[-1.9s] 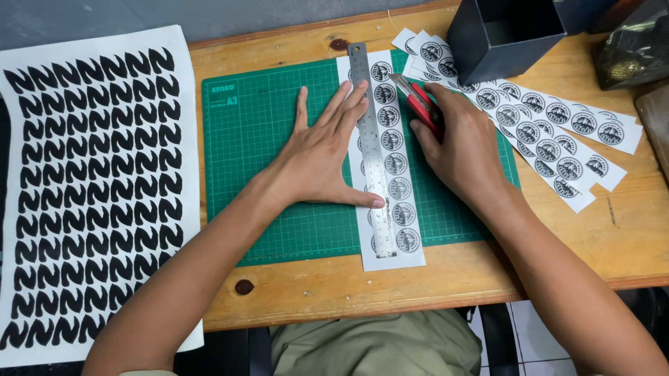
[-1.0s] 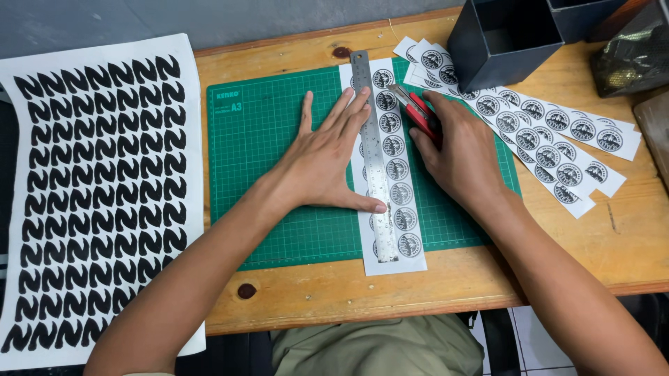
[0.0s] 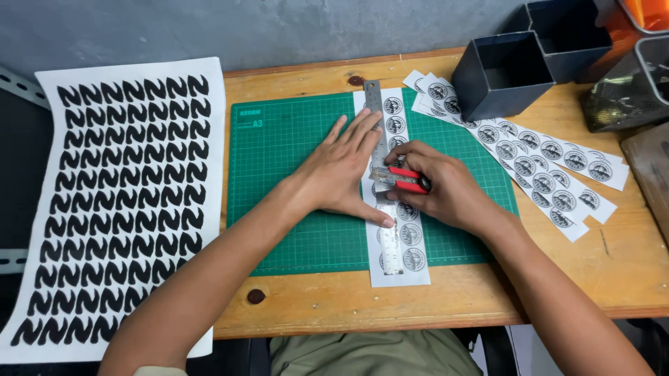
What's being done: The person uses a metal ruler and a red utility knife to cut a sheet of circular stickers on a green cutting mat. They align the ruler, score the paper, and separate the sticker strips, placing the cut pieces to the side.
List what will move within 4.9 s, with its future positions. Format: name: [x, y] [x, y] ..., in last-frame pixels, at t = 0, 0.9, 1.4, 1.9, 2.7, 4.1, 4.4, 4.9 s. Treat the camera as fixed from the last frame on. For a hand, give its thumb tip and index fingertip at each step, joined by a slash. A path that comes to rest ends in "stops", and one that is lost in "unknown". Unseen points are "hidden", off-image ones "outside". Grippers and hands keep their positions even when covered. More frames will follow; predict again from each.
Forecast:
left hand: [392, 230]/[380, 135] [390, 208]/[378, 135] [389, 206]/[379, 119] [391, 216]/[378, 132] [393, 215]/[383, 124] stops

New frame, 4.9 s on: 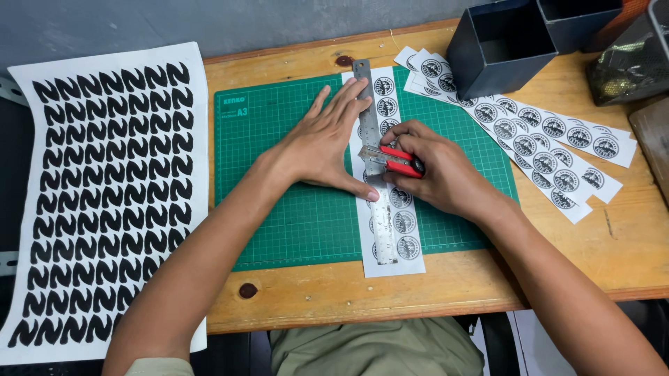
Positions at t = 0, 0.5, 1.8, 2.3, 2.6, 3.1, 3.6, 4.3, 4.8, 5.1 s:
red utility knife: [402, 162] [403, 162] [402, 162] [401, 162] [401, 162] [424, 128] [397, 83] [375, 94] [375, 100] [376, 103]
left hand: [380, 205]/[371, 103] [380, 204]/[370, 105] [382, 203]/[370, 105] [382, 204]/[370, 105] [380, 204]/[370, 105] [380, 191]/[369, 106] [381, 193]/[368, 93] [380, 189]/[362, 102] stops
right hand: [388, 181]/[404, 168] [390, 181]/[403, 168] [391, 180]/[406, 168] [390, 180]/[403, 168] [390, 180]/[404, 168] [402, 144]/[420, 139] [395, 101]/[399, 62] [375, 112]/[374, 74] [376, 118]/[372, 79] [379, 121]/[376, 81]

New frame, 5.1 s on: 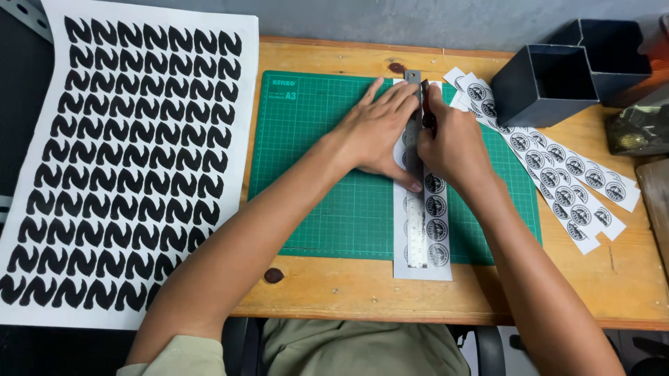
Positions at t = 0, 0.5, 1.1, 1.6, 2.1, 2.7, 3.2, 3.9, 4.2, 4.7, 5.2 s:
red utility knife: [428, 115] [430, 120] [431, 165] [434, 238] [430, 239] [433, 237] [428, 237] [420, 270] [421, 295] [422, 313] [424, 310]
left hand: [419, 195]/[413, 114] [420, 196]/[415, 112] [415, 192]/[418, 107] [414, 194]/[417, 103] [414, 194]/[411, 132] [421, 212]/[416, 130] [414, 210]/[424, 124] stops
right hand: [429, 132]/[431, 94] [431, 136]/[425, 101] [444, 185]/[428, 160] [440, 260]/[436, 200] [439, 263]/[436, 203] [441, 264]/[436, 208] [434, 263]/[437, 203] [426, 305]/[435, 242] [426, 339]/[435, 271] [428, 365]/[435, 298] outside/[440, 296]

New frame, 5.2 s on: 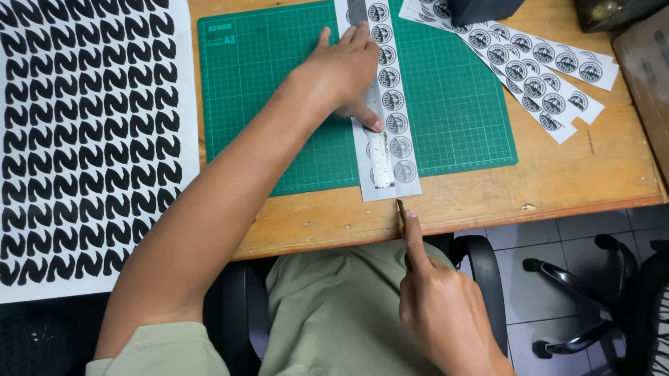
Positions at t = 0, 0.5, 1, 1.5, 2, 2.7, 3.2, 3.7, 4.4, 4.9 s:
red utility knife: [405, 232] [438, 135] [457, 55] [486, 59] stops
strip of round stickers: [392, 96] [392, 96] [392, 96] [392, 96] [392, 96] [392, 98] [392, 103] [392, 103] [394, 111] [394, 111]
left hand: [382, 134]/[373, 41] [376, 158]/[361, 121] [367, 102]/[363, 74] [353, 39]/outside [358, 55]/[355, 9] [363, 59]/[359, 10] [362, 60]/[358, 7] [364, 60]/[359, 15] [357, 58]/[357, 7] [356, 58]/[356, 11]
right hand: [418, 291]/[414, 213] [444, 165]/[446, 98] [451, 99]/[442, 48] [403, 26]/outside [386, 10]/outside [381, 7]/outside [368, 3]/outside [373, 4]/outside [376, 14]/[376, 5] [371, 9]/[381, 6]

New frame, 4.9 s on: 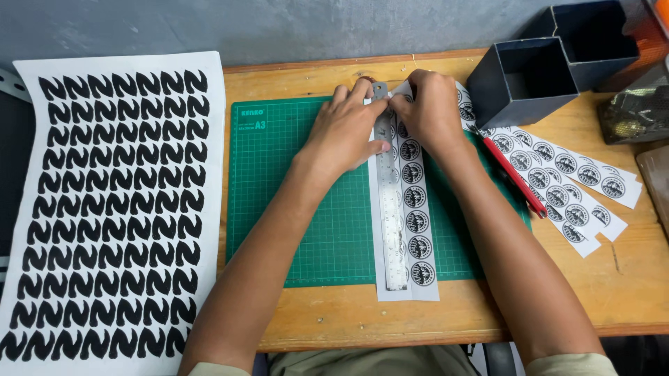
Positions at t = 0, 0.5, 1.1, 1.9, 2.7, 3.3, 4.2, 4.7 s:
metal ruler: [388, 186] [389, 185] [392, 196] [392, 200] stops
red utility knife: [511, 172] [511, 172] [511, 172] [511, 172] [513, 174] [461, 191] [479, 162] [423, 125]
strip of round stickers: [414, 192] [415, 191] [414, 193] [429, 194] [454, 172] [454, 172] [485, 143] [497, 145]
left hand: [382, 148]/[385, 106] [388, 155]/[389, 106] [393, 192]/[390, 117] [404, 280]/[398, 161] [429, 235]/[430, 170] [389, 175]/[395, 127] [376, 172]/[382, 135] [379, 206]/[383, 146]
right hand: [399, 98]/[408, 95] [401, 99]/[440, 117] [416, 240]/[428, 222] [422, 275]/[427, 218] [512, 192]/[512, 188] [474, 200]/[466, 167] [501, 174]/[486, 140] [413, 144]/[416, 138]

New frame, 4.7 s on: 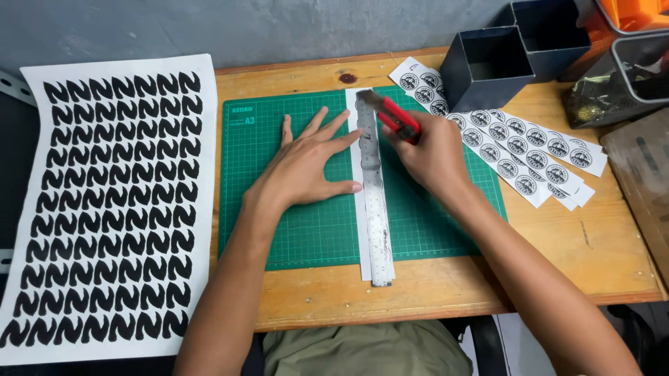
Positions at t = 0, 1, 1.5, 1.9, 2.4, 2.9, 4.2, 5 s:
metal ruler: [373, 188] [401, 172] [421, 155] [435, 130] [403, 164] [366, 178] [353, 184] [338, 193]
red utility knife: [398, 117] [394, 136] [439, 110] [486, 84] [436, 110] [384, 150] [377, 157] [380, 148]
strip of round stickers: [362, 185] [382, 174] [380, 172] [334, 190] [361, 179] [359, 181] [364, 181] [371, 172]
left hand: [358, 191]/[361, 136] [378, 183]/[348, 129] [367, 180]/[375, 150] [341, 181]/[322, 179] [358, 164]/[344, 142] [345, 164]/[336, 126] [353, 191]/[333, 127] [340, 145]/[319, 98]
right hand: [389, 134]/[393, 128] [391, 172]/[408, 148] [426, 139]/[439, 124] [447, 114]/[462, 109] [404, 139]/[423, 127] [363, 164]/[377, 156] [371, 171]/[382, 156] [374, 168]/[387, 153]

